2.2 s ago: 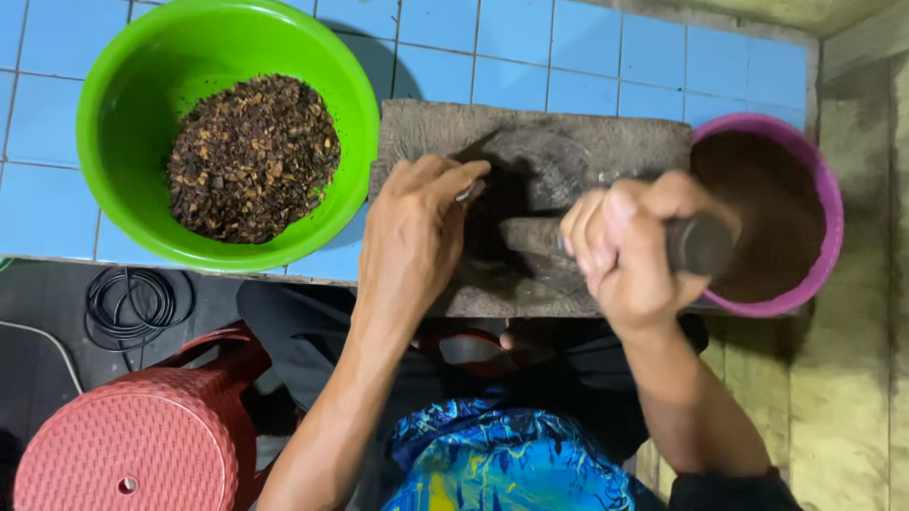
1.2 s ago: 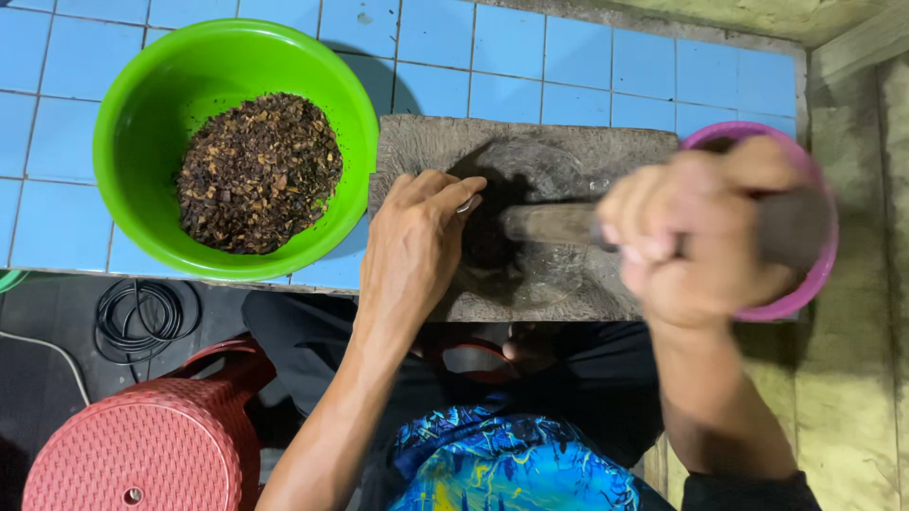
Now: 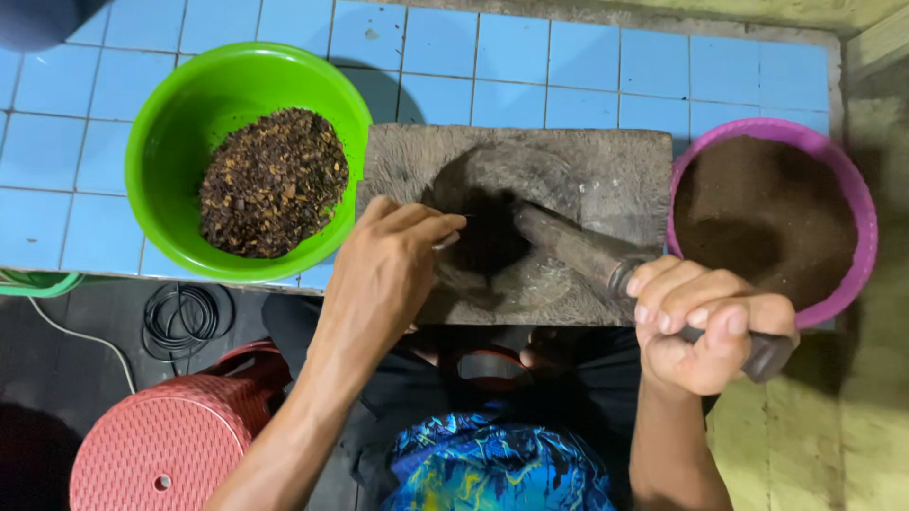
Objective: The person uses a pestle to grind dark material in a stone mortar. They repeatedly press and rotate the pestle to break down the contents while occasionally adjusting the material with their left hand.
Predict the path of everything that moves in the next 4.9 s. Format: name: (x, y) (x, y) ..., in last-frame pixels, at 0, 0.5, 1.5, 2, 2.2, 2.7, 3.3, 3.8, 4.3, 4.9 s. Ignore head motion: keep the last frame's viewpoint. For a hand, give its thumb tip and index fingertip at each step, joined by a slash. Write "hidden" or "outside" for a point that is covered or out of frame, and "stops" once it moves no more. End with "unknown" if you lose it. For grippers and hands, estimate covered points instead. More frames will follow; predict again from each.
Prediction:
dark wooden pestle: (614, 274) (611, 278) (538, 247) (500, 221) (528, 249) (505, 234) (551, 259) (577, 258) (513, 238) (508, 215)
small metal spoon: (446, 241) (471, 251) (414, 225) (410, 223) (409, 224) (401, 221) (403, 221) (482, 226) (418, 222) (417, 223)
left hand: (427, 238)/(462, 220) (460, 248)/(487, 242) (418, 222)/(435, 206) (412, 220)/(432, 198) (411, 220)/(431, 202) (409, 217)/(426, 197) (410, 217)/(425, 198) (469, 233)/(489, 215) (420, 218)/(440, 195) (416, 221)/(438, 195)
right hand: (735, 313)/(715, 321) (730, 314)/(703, 319) (612, 205)/(609, 248) (512, 167)/(539, 210) (580, 210)/(586, 273) (521, 190)/(536, 260) (611, 294)/(618, 302) (690, 248)/(674, 277) (538, 201)/(556, 237) (523, 149)/(540, 201)

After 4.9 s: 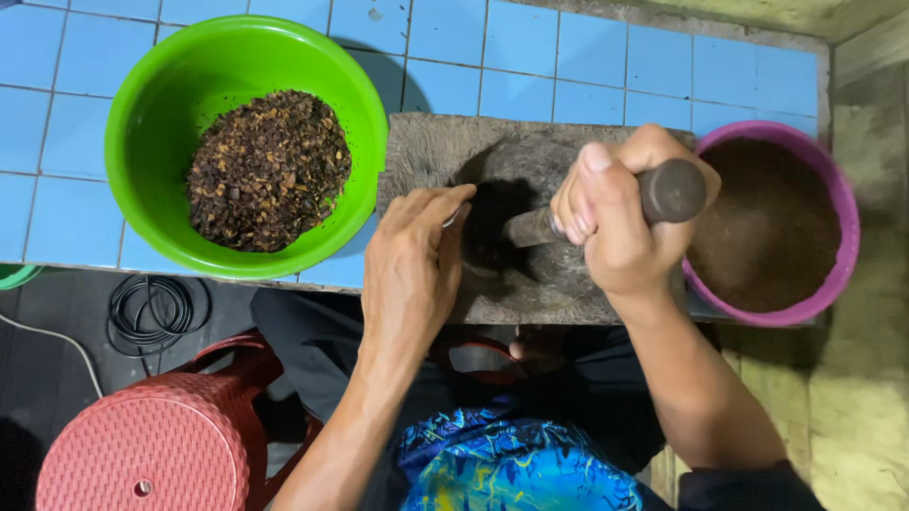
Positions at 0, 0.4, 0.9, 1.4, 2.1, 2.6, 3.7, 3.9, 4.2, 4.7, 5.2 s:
dark wooden pestle: (568, 217) (601, 262) (574, 233) (642, 279) (630, 322) (643, 253) (570, 258) (618, 258) (564, 234) (633, 237) (633, 264)
small metal spoon: (452, 220) (453, 222) (454, 221) (505, 244) (493, 220) (469, 207) (450, 206) (448, 208) (440, 216) (448, 206) (450, 224)
left hand: (451, 218)/(475, 191) (456, 218)/(476, 196) (458, 215)/(476, 192) (500, 242)/(518, 227) (493, 212)/(505, 204) (451, 212)/(469, 195) (443, 211)/(456, 193) (442, 212)/(454, 194) (442, 214)/(457, 194) (443, 210)/(458, 191) (455, 219)/(473, 198)
right hand: (592, 149)/(601, 203) (712, 235)/(678, 269) (633, 179)/(626, 227) (741, 309)/(731, 328) (700, 370)/(685, 393) (795, 253)/(758, 292) (621, 242)/(605, 296) (678, 292)/(759, 286) (592, 187)/(600, 230) (737, 245)/(766, 266) (761, 269)/(702, 300)

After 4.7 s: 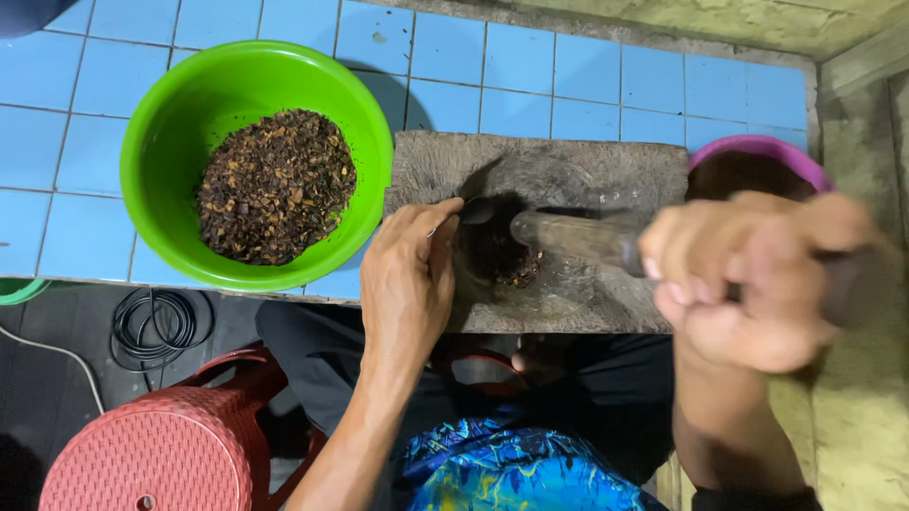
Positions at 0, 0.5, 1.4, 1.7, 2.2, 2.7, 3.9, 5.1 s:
dark wooden pestle: (628, 246) (629, 272) (658, 271) (575, 247) (669, 285) (637, 260) (573, 254) (612, 281)
small metal spoon: (452, 219) (454, 236) (493, 242) (467, 232) (519, 218) (493, 235) (461, 218) (459, 217)
left hand: (448, 222)/(462, 204) (459, 230)/(475, 211) (476, 246)/(510, 222) (466, 230)/(488, 211) (503, 219)/(523, 205) (483, 235)/(502, 220) (470, 213)/(484, 194) (468, 211)/(481, 195)
right hand: (726, 252)/(752, 272) (749, 275)/(696, 306) (817, 282)/(787, 315) (588, 210)/(607, 249) (804, 299)/(766, 343) (772, 250)/(758, 281) (601, 222)/(615, 262) (699, 321)/(720, 331)

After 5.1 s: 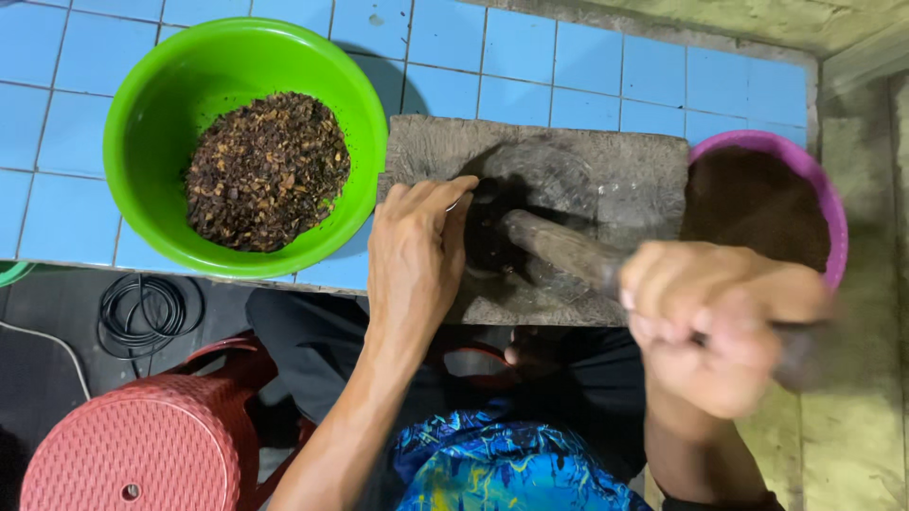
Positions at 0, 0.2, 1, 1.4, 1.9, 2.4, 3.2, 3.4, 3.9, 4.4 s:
dark wooden pestle: (611, 273) (570, 256) (581, 256) (620, 273) (626, 269) (600, 273) (611, 250) (586, 261) (578, 258) (643, 262)
small metal spoon: (454, 204) (450, 203) (452, 206) (448, 207) (455, 208) (468, 208) (461, 212) (477, 196) (455, 219) (451, 227)
left hand: (463, 198)/(477, 182) (462, 200)/(474, 185) (463, 199)/(478, 180) (460, 199)/(472, 180) (465, 203)/(479, 185) (472, 202)/(489, 189) (455, 213)/(475, 199) (479, 196)/(496, 192) (460, 218)/(479, 202) (455, 224)/(477, 202)
right hand: (700, 316)/(722, 326) (622, 238)/(623, 282) (645, 248)/(630, 304) (752, 304)/(743, 331) (728, 281)/(696, 316) (663, 266)/(663, 301) (654, 227)/(669, 243) (621, 231)/(618, 277) (607, 228)/(620, 270) (797, 265)/(772, 302)

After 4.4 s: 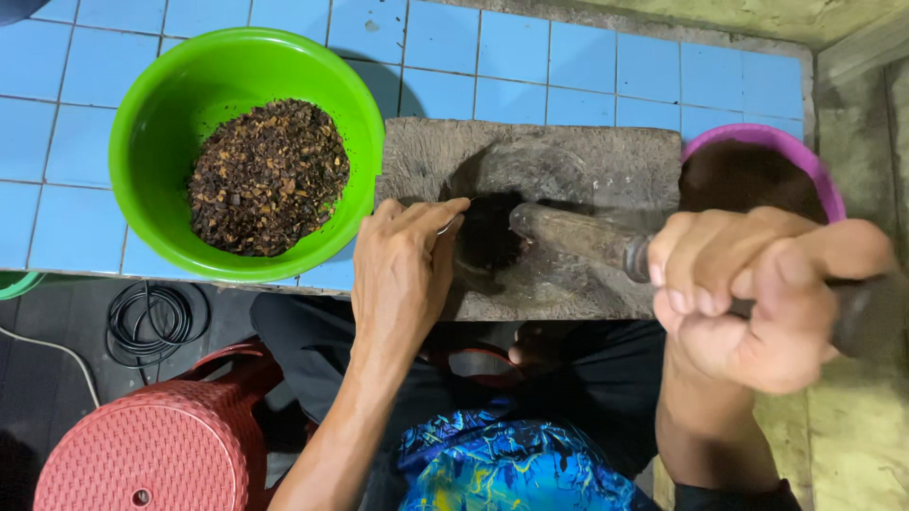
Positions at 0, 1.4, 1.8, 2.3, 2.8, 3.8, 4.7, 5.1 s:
dark wooden pestle: (631, 254) (572, 218) (615, 242) (578, 245) (594, 298) (637, 271) (590, 227) (553, 207)
small metal spoon: (446, 227) (435, 223) (435, 227) (435, 226) (500, 210) (458, 231) (440, 221) (436, 220)
left hand: (450, 223)/(471, 202) (447, 214)/(461, 193) (446, 219)/(463, 197) (449, 216)/(463, 195) (495, 204)/(505, 205) (463, 219)/(482, 213) (447, 216)/(470, 192) (445, 215)/(463, 189)
right hand: (776, 252)/(755, 289) (593, 167)/(603, 214) (764, 224)/(709, 252) (636, 214)/(636, 253) (625, 308)/(625, 348) (745, 276)/(738, 302) (668, 168)/(648, 229) (560, 140)/(579, 197)

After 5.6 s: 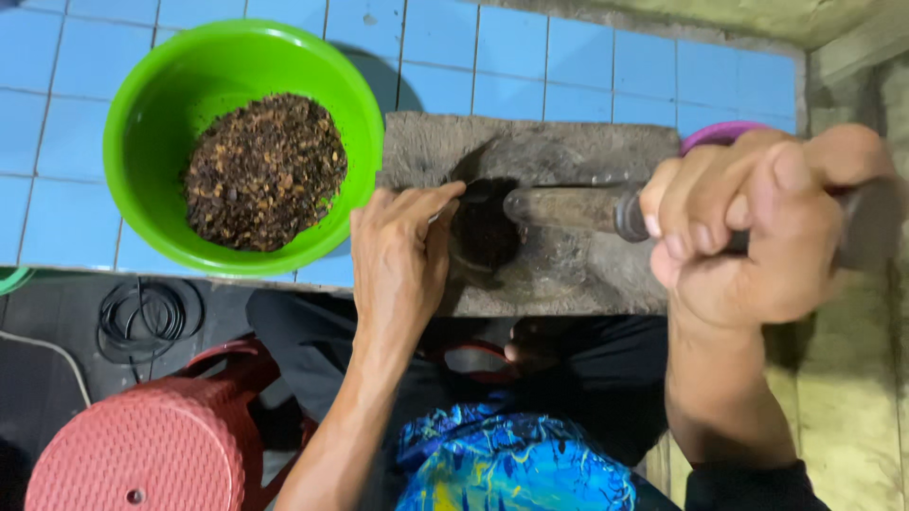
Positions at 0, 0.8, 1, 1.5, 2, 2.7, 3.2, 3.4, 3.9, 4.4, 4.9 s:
dark wooden pestle: (628, 213) (612, 214) (566, 216) (638, 212) (587, 237) (587, 248) (657, 232) (656, 231) (643, 246) (635, 245) (635, 247)
small metal spoon: (438, 216) (432, 215) (429, 214) (434, 214) (431, 217) (442, 209) (481, 239) (499, 239) (482, 229) (466, 260) (488, 239)
left hand: (443, 209)/(465, 187) (444, 207)/(461, 187) (443, 203)/(459, 186) (449, 202)/(462, 187) (444, 206)/(462, 190) (453, 207)/(471, 192) (479, 241)/(506, 227) (498, 234)/(511, 230) (474, 222)/(499, 208) (460, 254)/(491, 235) (486, 231)/(508, 221)
right hand: (776, 159)/(758, 198) (720, 163)/(691, 229) (592, 166)/(594, 211) (792, 158)/(772, 200) (658, 198)/(640, 257) (637, 224)/(631, 265) (779, 210)/(724, 258) (799, 204)/(755, 236) (815, 288)/(760, 287) (811, 296)/(751, 294) (797, 300)/(740, 298)

